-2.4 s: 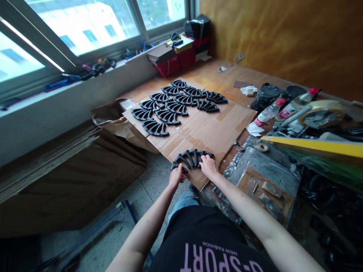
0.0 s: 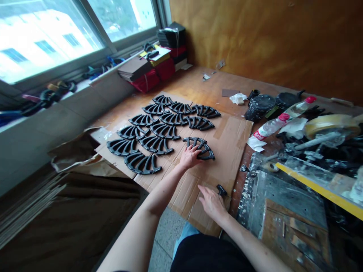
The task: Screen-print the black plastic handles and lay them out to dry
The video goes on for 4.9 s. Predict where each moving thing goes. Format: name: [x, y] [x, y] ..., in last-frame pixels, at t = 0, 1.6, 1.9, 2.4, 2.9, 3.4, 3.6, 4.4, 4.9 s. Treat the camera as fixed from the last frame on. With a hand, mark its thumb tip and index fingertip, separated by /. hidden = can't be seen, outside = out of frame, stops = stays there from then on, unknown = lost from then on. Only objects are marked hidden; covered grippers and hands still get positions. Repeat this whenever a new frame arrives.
yellow-edged printing screen: [324, 185] [324, 185] [324, 185] [324, 185] [324, 185] [324, 185] [324, 185] outside [281, 222]
small ink-stained squeegee: hidden hidden hidden outside outside outside outside outside [362, 241]
fan-shaped bunch of black handles: [200, 147] [190, 134] stops
black plastic handle: hidden hidden hidden hidden outside outside [323, 259] [302, 241] hidden
left hand: [202, 162]/[201, 152] [304, 238]/[293, 213] outside outside outside/[334, 261] [292, 249]/[285, 237] [281, 242]/[273, 229] [359, 232]/[341, 217] [271, 231]/[256, 208]
right hand: [202, 198]/[198, 187] outside outside outside outside outside [331, 270]/[324, 255] [305, 251]/[303, 234] [329, 226]/[329, 215]

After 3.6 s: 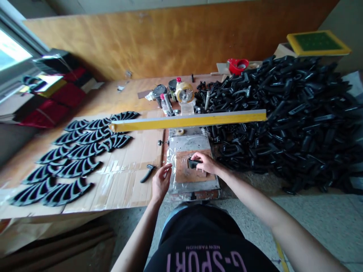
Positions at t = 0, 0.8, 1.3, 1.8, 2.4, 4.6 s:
yellow-edged printing screen: [189, 121] [192, 134] [192, 162] [192, 161] [188, 152] [189, 160]
small ink-stained squeegee: [187, 109] [187, 109] [190, 141] [188, 163] [185, 128] [185, 128]
left hand: [171, 170]/[172, 167] [139, 135]/[153, 134] [171, 168]/[168, 162] [171, 169]/[169, 163] [142, 145]/[158, 145] [153, 154]/[163, 154]
right hand: [199, 166]/[194, 161] [192, 166]/[190, 158] [192, 145]/[190, 139] [195, 166]/[193, 168] [213, 123]/[214, 121] [218, 146]/[211, 142]

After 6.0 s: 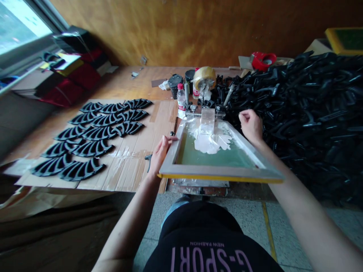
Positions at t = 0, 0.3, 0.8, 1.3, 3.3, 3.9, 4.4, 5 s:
yellow-edged printing screen: [212, 150] [227, 115] [227, 115] [227, 115] [224, 128] [223, 114] [223, 114] [209, 156]
black plastic handle: hidden [207, 157] [141, 165] [147, 168] [147, 168] [147, 168] [147, 168] hidden
black plastic handle: hidden hidden [256, 148] [209, 157] [207, 158] [180, 165] [136, 171] [137, 171]
left hand: [166, 137]/[177, 140] [178, 134]/[184, 134] [149, 162]/[150, 167] unknown
right hand: [237, 118]/[236, 116] [212, 158]/[214, 158] [256, 162]/[248, 161] [216, 158]/[209, 155] unknown

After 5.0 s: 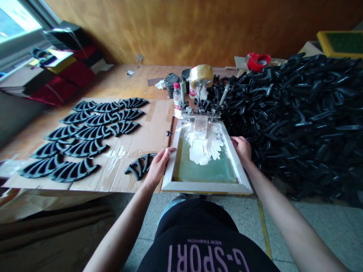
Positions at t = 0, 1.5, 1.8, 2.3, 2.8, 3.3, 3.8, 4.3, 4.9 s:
yellow-edged printing screen: [204, 155] [212, 133] [225, 114] [225, 114] [225, 114] [209, 143] [200, 154] [201, 155] [212, 137]
small ink-stained squeegee: [200, 128] [200, 128] [200, 128] [200, 128] [200, 128] [200, 128] [197, 142] [198, 163] [202, 116]
black plastic handle: hidden [202, 155] [201, 155] [133, 169] [128, 171] [126, 174] [126, 174] [126, 174] hidden
black plastic handle: hidden hidden hidden hidden [214, 150] hidden hidden hidden [200, 159]
left hand: [170, 150]/[174, 148] [158, 124]/[170, 125] [162, 123]/[174, 123] [145, 166]/[148, 170] [136, 166]/[135, 177] [157, 130]/[173, 133] [178, 163]/[174, 155] [178, 163]/[175, 157] [151, 127]/[169, 129]
right hand: [226, 142]/[223, 140] [226, 130]/[228, 134] [208, 157]/[211, 156] [227, 158]/[226, 156] [217, 155]/[214, 149] [212, 157]/[209, 152] [200, 145]/[199, 144] [204, 161]/[199, 163] [228, 127]/[229, 130]

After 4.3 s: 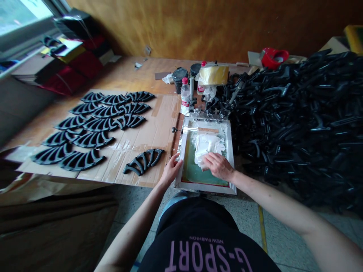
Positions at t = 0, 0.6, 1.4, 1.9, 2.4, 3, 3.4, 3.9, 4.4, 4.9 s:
yellow-edged printing screen: [206, 154] [220, 136] [203, 117] stops
small ink-stained squeegee: [205, 163] [214, 105] stops
fan-shaped bunch of black handles: [143, 161] [143, 161] [143, 161] [114, 164] [113, 152] [120, 144] [120, 135] [123, 136] stops
black plastic handle: hidden [207, 160] [154, 180] [157, 153] [157, 154] [159, 158] stops
left hand: [183, 161]/[180, 154] [160, 124]/[177, 126] [151, 171]/[158, 176] [131, 170]/[136, 180] [129, 163]/[127, 161] [139, 159]/[138, 151] [133, 148]/[131, 140] [130, 148]/[130, 141] [129, 147]/[127, 140] [130, 144]/[124, 135]
right hand: [210, 161]/[205, 162] [238, 128]/[238, 131] [161, 177]/[162, 176] [145, 163]/[150, 160] [144, 163]/[148, 158] [140, 160]/[144, 153] [130, 151]/[136, 144] [130, 153]/[133, 145] [128, 152]/[129, 144] [176, 143]/[173, 140]

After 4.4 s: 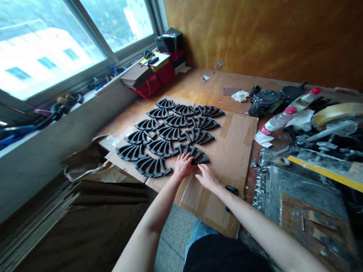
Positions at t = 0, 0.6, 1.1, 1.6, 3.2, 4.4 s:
yellow-edged printing screen: [329, 170] [329, 170] [329, 170] [329, 170] [305, 219] outside
black plastic handle: hidden hidden outside [337, 240] hidden [273, 236]
left hand: [195, 167]/[193, 157] [201, 166]/[196, 154] [253, 203]/[247, 191] [306, 216]/[292, 203] [297, 231]/[276, 203] outside
right hand: [198, 175]/[198, 165] [283, 200]/[275, 191] outside [340, 242]/[339, 239] unknown

